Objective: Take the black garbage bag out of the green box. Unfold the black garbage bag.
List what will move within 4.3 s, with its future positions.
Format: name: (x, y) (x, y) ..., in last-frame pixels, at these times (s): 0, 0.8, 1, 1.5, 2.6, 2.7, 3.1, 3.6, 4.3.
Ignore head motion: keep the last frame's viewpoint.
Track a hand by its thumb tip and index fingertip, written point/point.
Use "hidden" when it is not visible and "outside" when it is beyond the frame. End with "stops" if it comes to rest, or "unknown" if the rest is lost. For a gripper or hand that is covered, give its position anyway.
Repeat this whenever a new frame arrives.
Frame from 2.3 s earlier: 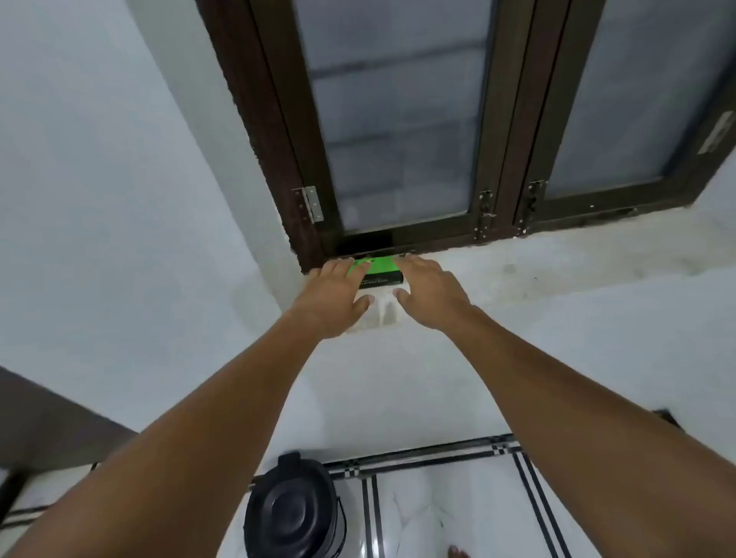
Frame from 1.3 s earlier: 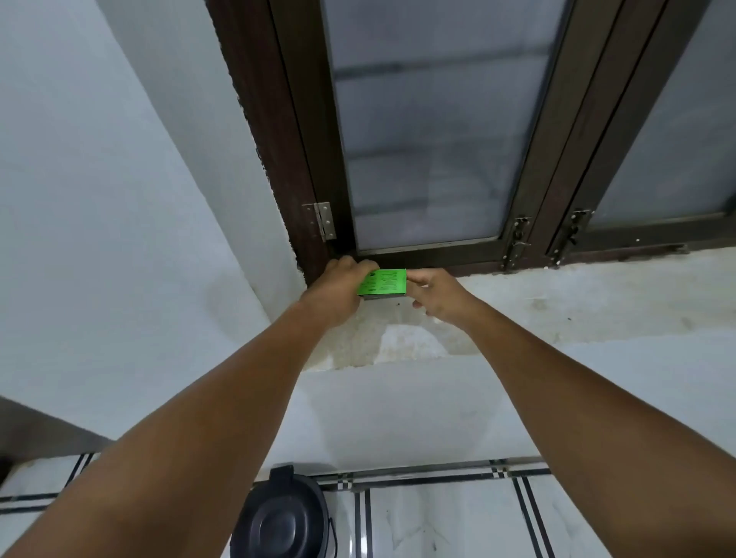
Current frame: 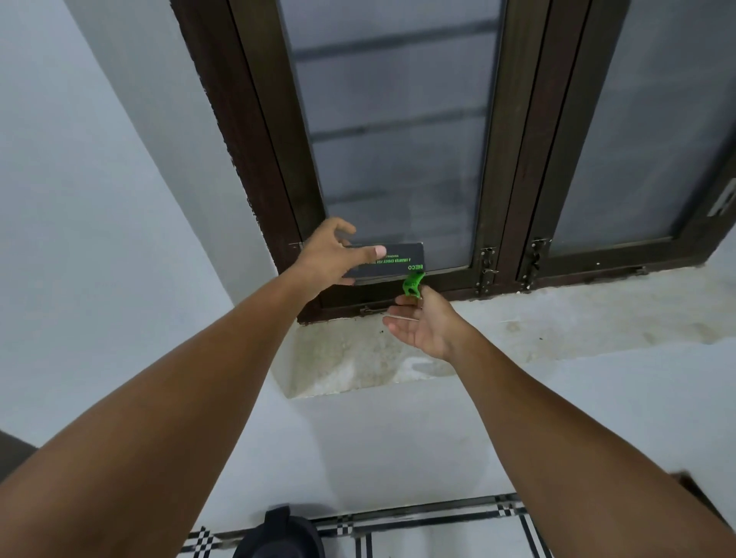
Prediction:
green and black cardboard box: (383, 260) (361, 277) (363, 280) (369, 316) (363, 338) stops
black garbage bag: hidden hidden hidden (430, 303) (369, 295) (367, 296) (363, 291) (360, 311) (374, 285)
left hand: (382, 248)/(358, 232) (360, 238)/(344, 245) (360, 242)/(343, 249) (366, 289)/(345, 293) (363, 297)/(357, 300) (361, 302)/(355, 300) (354, 280)/(362, 284) (341, 310)/(345, 283) (359, 278)/(363, 284)
right hand: (409, 289)/(394, 303) (385, 299)/(376, 297) (390, 303)/(382, 301) (466, 297)/(453, 301) (359, 290)/(365, 287) (358, 284)/(360, 286) (378, 285)/(368, 270) (360, 306)/(373, 300) (394, 275)/(386, 258)

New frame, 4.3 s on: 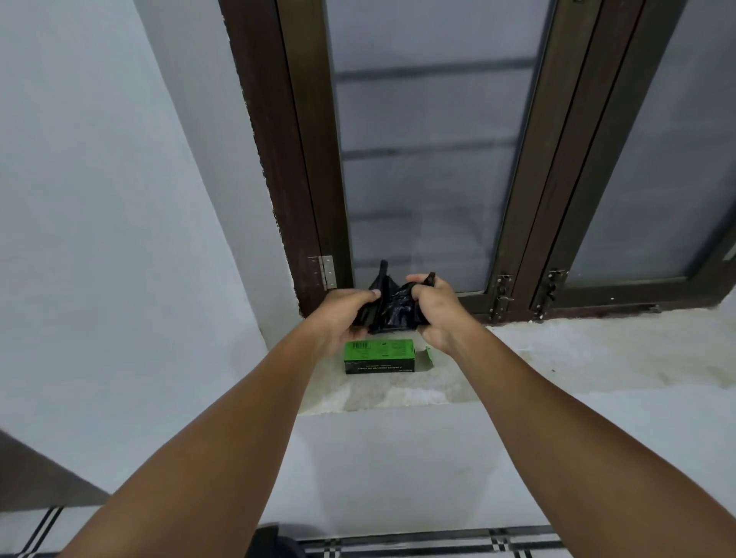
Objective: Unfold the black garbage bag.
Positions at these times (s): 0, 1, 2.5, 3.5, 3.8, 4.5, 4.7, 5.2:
green and black cardboard box: (379, 356) (379, 356) (387, 349) (378, 337) (366, 328) (373, 322) (377, 323) (368, 332)
black garbage bag: (393, 305) (388, 315) (423, 382) (458, 345) (481, 346) stops
left hand: (377, 297)/(381, 303) (366, 285)/(370, 288) (375, 369)/(380, 332) (369, 361)/(355, 337) (363, 351)/(344, 327) (369, 339)/(356, 314) (376, 337)/(361, 308) (359, 330)/(344, 320)
right hand: (413, 297)/(405, 279) (387, 308)/(395, 310) (452, 348)/(456, 335) (477, 333)/(506, 297) (444, 313)/(447, 300) (402, 307)/(403, 313) (405, 298)/(408, 324) (413, 327)/(397, 334)

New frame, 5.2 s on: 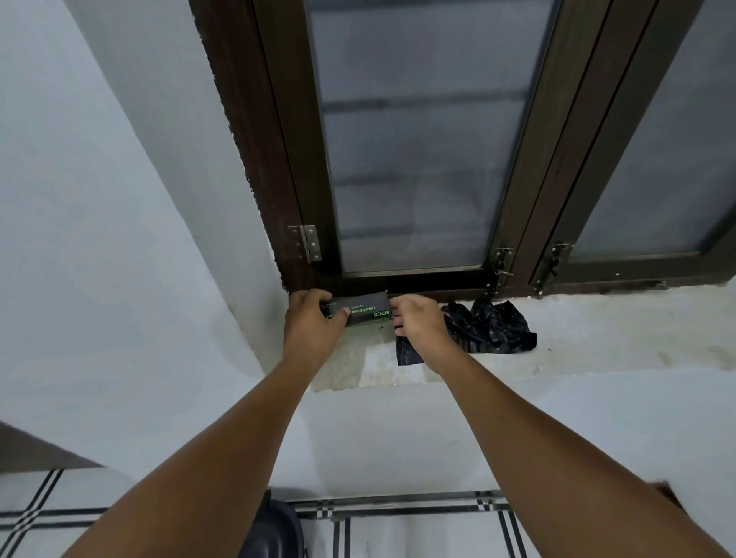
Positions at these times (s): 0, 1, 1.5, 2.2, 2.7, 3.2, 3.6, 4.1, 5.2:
green and black cardboard box: (355, 308) (375, 323) (356, 329) stops
black garbage bag: (474, 329) (452, 331) (491, 325) (574, 396) outside hidden hidden hidden hidden
left hand: (345, 306)/(330, 296) (373, 321)/(373, 308) (459, 322)/(446, 314) (531, 321)/(516, 323) (486, 462)/(478, 448) outside outside outside outside
right hand: (403, 304)/(386, 311) (465, 319)/(490, 292) (495, 322)/(498, 323) (591, 313)/(575, 313) (525, 427)/(513, 443) outside outside outside outside

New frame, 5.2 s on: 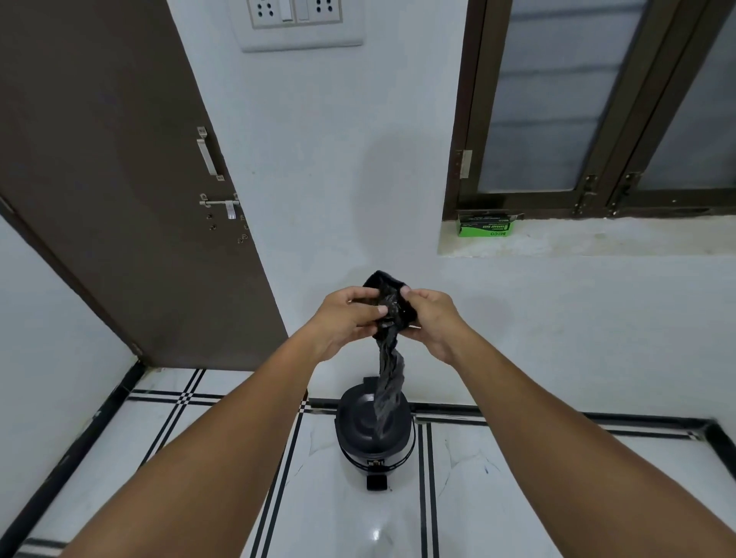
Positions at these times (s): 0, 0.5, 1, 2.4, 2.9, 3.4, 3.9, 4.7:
black garbage bag: (390, 322) (373, 326) (382, 336) (380, 350) (369, 338) (362, 338) (362, 352) (359, 367)
left hand: (387, 311)/(381, 296) (336, 312)/(351, 310) (334, 314)/(352, 319) (310, 313)/(316, 302) (273, 310)/(274, 303) (331, 299)/(338, 330) (295, 295)/(285, 326) (314, 366)/(311, 374)
right hand: (402, 289)/(393, 300) (407, 319)/(405, 315) (415, 292)/(404, 307) (436, 336)/(440, 332) (454, 340)/(449, 342) (379, 310)/(375, 315) (425, 363)/(422, 362) (402, 362)/(402, 363)

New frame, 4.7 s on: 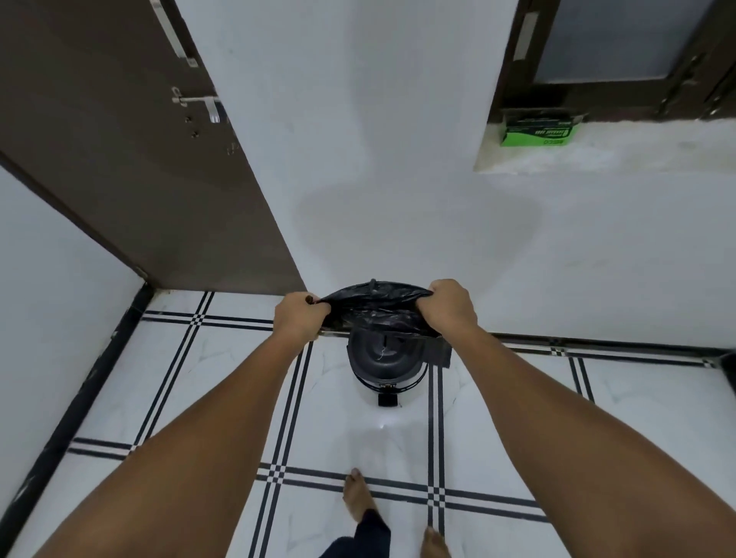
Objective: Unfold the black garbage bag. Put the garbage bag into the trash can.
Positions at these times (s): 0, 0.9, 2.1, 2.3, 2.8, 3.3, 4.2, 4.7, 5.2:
black garbage bag: (378, 311) (361, 307) (387, 347) (395, 339) (384, 372) (387, 369) (385, 360) (385, 355) (386, 351)
left hand: (326, 309)/(323, 318) (339, 305)/(334, 306) (368, 339)/(371, 338) (382, 336)/(383, 337) (349, 372)/(350, 367) (342, 371)/(345, 366) unknown
right hand: (429, 306)/(429, 308) (381, 291)/(384, 302) (414, 353)/(411, 348) (413, 344)/(412, 341) (422, 379)/(422, 371) (429, 375)/(427, 368) unknown

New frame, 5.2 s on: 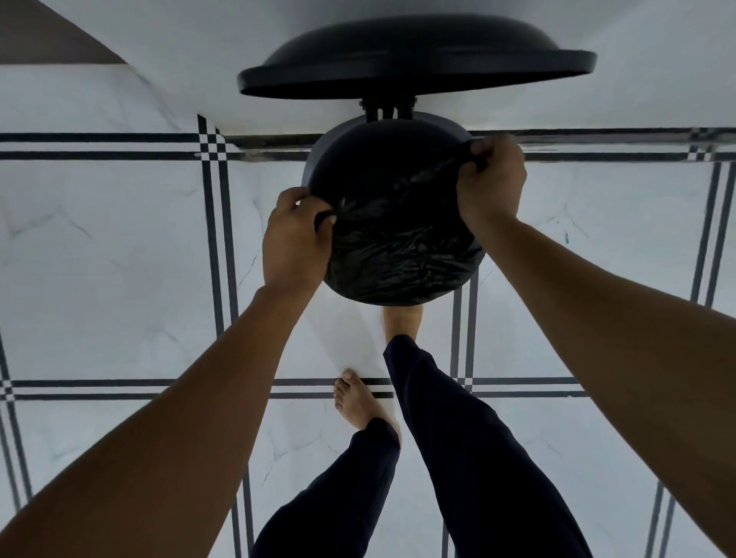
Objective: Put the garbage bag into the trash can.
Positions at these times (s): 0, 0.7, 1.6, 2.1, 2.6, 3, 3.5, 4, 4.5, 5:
black garbage bag: (398, 231) (384, 209) (390, 205) (389, 201) (392, 212) (394, 210) (394, 210) (394, 208) (404, 210) (401, 212)
left hand: (326, 216)/(328, 211) (280, 235)/(273, 236) (330, 289)/(295, 261) (402, 218)/(416, 200) (402, 245)/(374, 210) (416, 209)/(410, 206) (409, 214)/(396, 203) (402, 235)/(397, 214) (326, 278)/(331, 277) (290, 252)/(290, 243)
right hand: (481, 173)/(473, 156) (439, 117)/(449, 133) (418, 214)/(438, 173) (437, 192)/(453, 151) (441, 193)/(458, 149) (443, 194)/(458, 151) (443, 194)/(458, 151) (437, 196)/(456, 153) (497, 253)/(502, 240) (507, 231)/(515, 219)

